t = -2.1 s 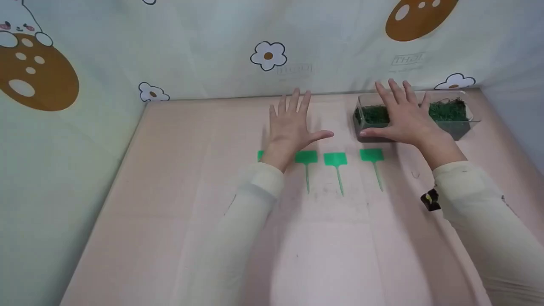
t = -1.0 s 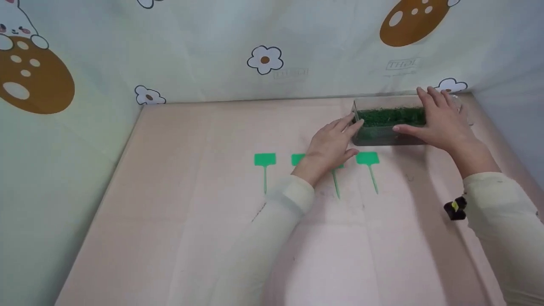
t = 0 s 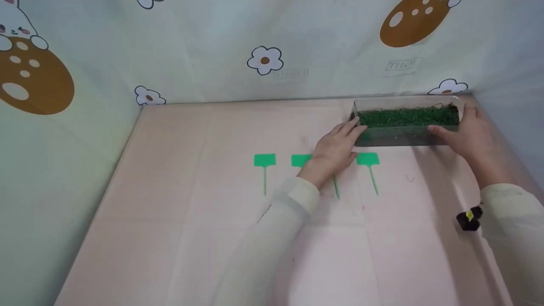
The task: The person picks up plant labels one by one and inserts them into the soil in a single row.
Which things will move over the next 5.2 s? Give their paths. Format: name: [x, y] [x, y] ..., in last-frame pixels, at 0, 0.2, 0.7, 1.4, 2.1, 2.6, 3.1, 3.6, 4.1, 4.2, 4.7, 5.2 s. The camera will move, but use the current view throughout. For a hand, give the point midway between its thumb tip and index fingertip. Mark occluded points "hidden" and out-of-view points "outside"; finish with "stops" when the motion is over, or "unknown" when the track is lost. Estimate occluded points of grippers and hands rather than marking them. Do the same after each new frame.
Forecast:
clear planter box with green grass: [407, 122] [407, 123] [388, 124] [347, 124] [336, 125] [333, 125] [329, 126] stops
left hand: [358, 142] [358, 142] [338, 142] [297, 142] [284, 136] [281, 130] [276, 131] stops
right hand: [445, 114] [446, 115] [429, 119] [391, 122] [383, 121] [381, 125] [377, 124] stops

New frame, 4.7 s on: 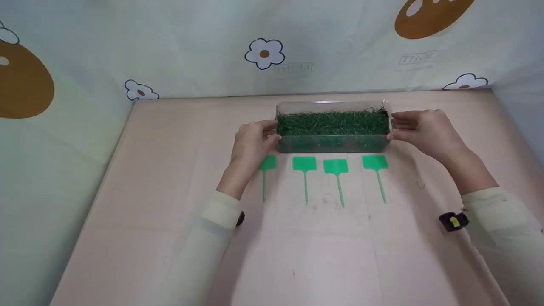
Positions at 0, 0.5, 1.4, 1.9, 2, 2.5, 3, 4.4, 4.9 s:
left hand: [276, 132] [275, 132] [280, 132] [296, 134] [298, 135] [314, 142] [327, 150] [363, 173] [374, 190]

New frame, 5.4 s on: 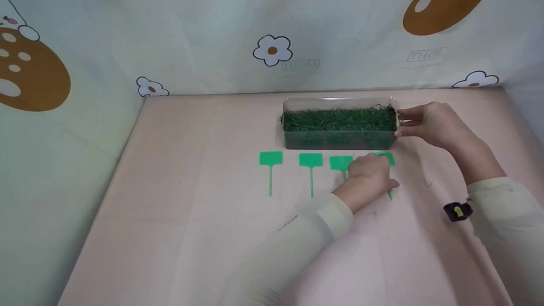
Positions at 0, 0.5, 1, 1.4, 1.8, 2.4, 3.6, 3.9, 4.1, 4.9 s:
green plant label: [388, 162] [381, 158] [397, 168] [397, 175] [400, 175] [402, 165] [382, 107] [385, 106] [388, 105] [394, 107]
left hand: [388, 188] [380, 185] [378, 182] [374, 180] [378, 182] [375, 174] [376, 121] [379, 118] [382, 116] [383, 116]

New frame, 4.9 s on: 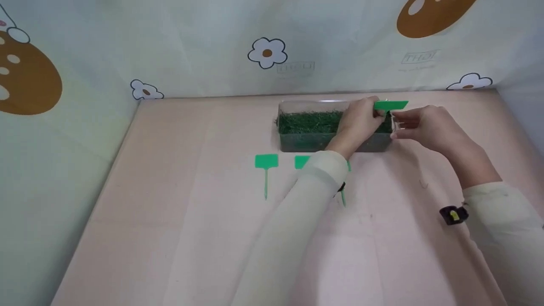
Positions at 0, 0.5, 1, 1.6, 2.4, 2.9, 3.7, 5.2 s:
left hand: [378, 118] [379, 118] [378, 118] [378, 120] [377, 121] [379, 118] [378, 120] [343, 110]

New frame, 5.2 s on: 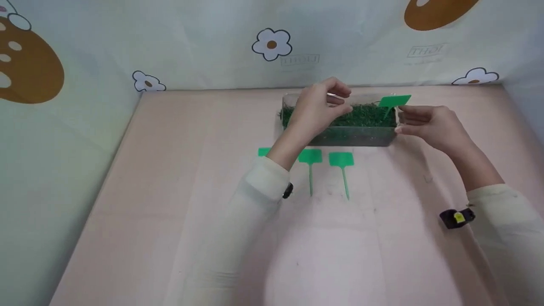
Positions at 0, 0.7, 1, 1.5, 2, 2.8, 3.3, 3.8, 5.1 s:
green plant label: [343, 164] [343, 164] [343, 164] [343, 164] [343, 164] [343, 164] [340, 162] [340, 162] [355, 179]
left hand: [348, 103] [340, 116] [338, 123] [339, 144] [343, 162] [340, 189] [332, 182] stops
right hand: [393, 120] [399, 111] [399, 110] [396, 111] stops

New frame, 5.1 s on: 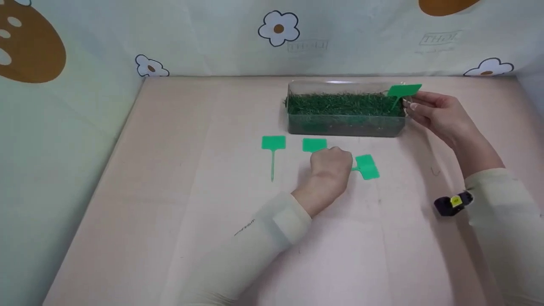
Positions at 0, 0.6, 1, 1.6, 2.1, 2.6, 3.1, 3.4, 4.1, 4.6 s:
green plant label: [361, 168] [369, 139] [372, 112] [372, 73] [371, 84] [370, 91] [369, 92] [369, 94] [369, 94] [370, 88]
left hand: [334, 176] [341, 158] [350, 131] [359, 99] [357, 103] [355, 105] [350, 107] [350, 107] [359, 105] [362, 104]

